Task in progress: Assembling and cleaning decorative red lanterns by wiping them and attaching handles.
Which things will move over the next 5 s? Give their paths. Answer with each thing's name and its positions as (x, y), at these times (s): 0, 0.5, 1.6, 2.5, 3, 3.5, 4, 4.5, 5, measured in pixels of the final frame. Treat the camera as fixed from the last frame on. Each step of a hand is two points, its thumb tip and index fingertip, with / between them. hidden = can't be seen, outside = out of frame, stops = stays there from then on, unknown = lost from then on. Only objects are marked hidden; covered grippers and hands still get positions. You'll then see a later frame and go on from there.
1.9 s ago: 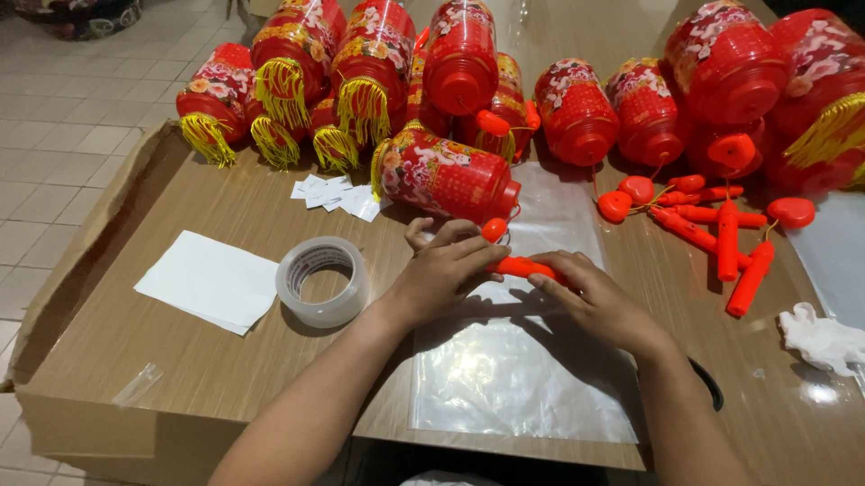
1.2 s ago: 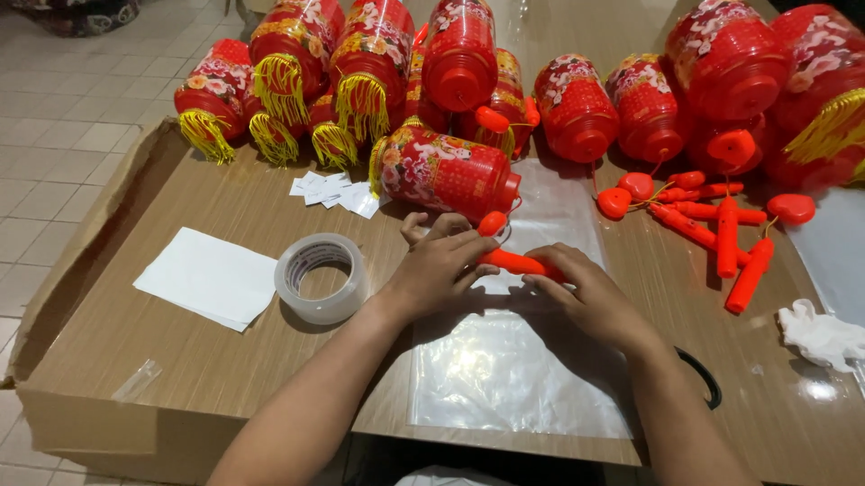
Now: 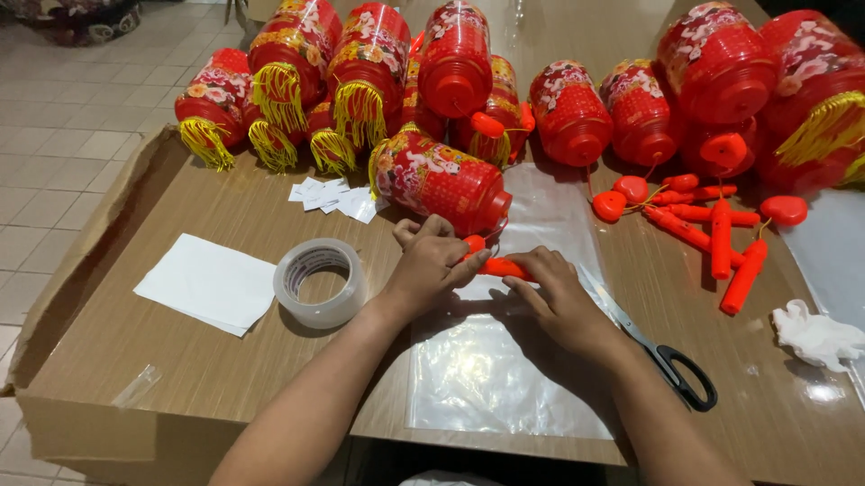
red tube lantern handle: (506, 269) (505, 277) (540, 246) (564, 245) (558, 248) (547, 249) (543, 253) (583, 232) (571, 236)
small AA battery: hidden hidden (503, 253) hidden hidden (391, 243) stops
small AA battery: hidden hidden hidden hidden hidden hidden (489, 270) (413, 244) (402, 250)
left hand: (486, 255)/(458, 277) (487, 251)/(459, 278) (457, 220)/(495, 242) (421, 236)/(416, 228) (401, 245)/(395, 240) (466, 227)/(468, 224) (484, 242)/(505, 273) (415, 252)/(412, 243) (401, 263)/(409, 246)
right hand: (507, 283)/(498, 261) (496, 295)/(497, 258) (533, 260)/(530, 239) (542, 252)/(556, 226) (535, 255)/(549, 229) (538, 263)/(538, 236) (542, 270)/(530, 250) (568, 244)/(572, 219) (554, 248)/(559, 223)

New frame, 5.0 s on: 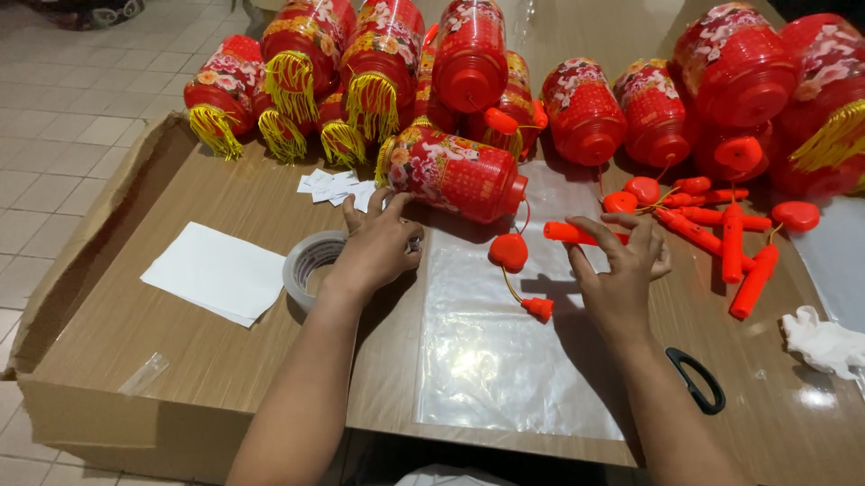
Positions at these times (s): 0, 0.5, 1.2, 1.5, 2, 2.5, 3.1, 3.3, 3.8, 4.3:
red tube lantern handle: (585, 235) (576, 232) (558, 255) (551, 260) (552, 267) (549, 263) (541, 269) (547, 268) (549, 263) (551, 262)
red handle end cap: (538, 309) (543, 309) (505, 251) (505, 253) (508, 261) (503, 257) (503, 255) stops
left hand: (412, 257)/(420, 240) (540, 315)/(545, 287) (507, 259)/(512, 241) (505, 256)/(513, 244) (507, 265)/(512, 250) (502, 249)/(503, 260) (509, 265)/(515, 245) (505, 256)/(510, 240) stops
right hand: (568, 246)/(574, 221) (565, 242)/(569, 212) (555, 271)/(558, 244) (552, 278)/(548, 251) (556, 273)/(546, 259) (550, 278)/(546, 256) (557, 260)/(541, 275) (545, 297)/(551, 262) (548, 280)/(547, 258) (551, 273)/(550, 253)

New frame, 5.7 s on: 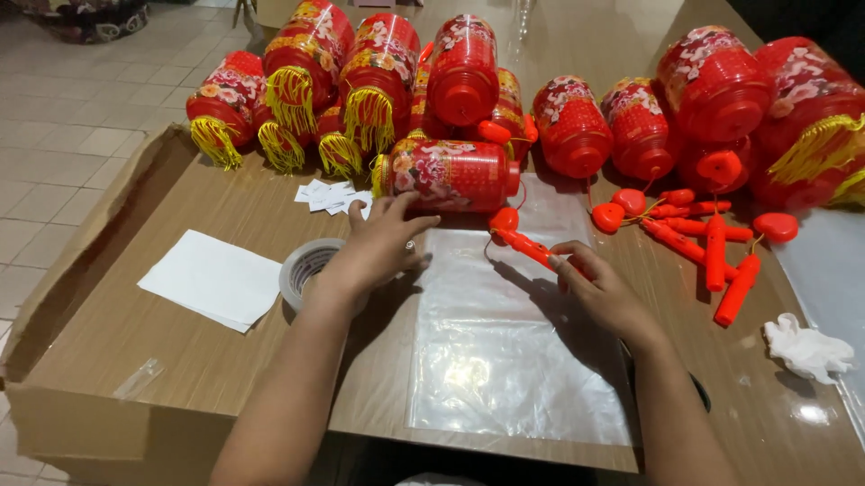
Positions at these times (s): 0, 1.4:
small AA battery: (409, 247) (331, 205)
left hand: (426, 262)/(439, 223) (339, 219)/(334, 204)

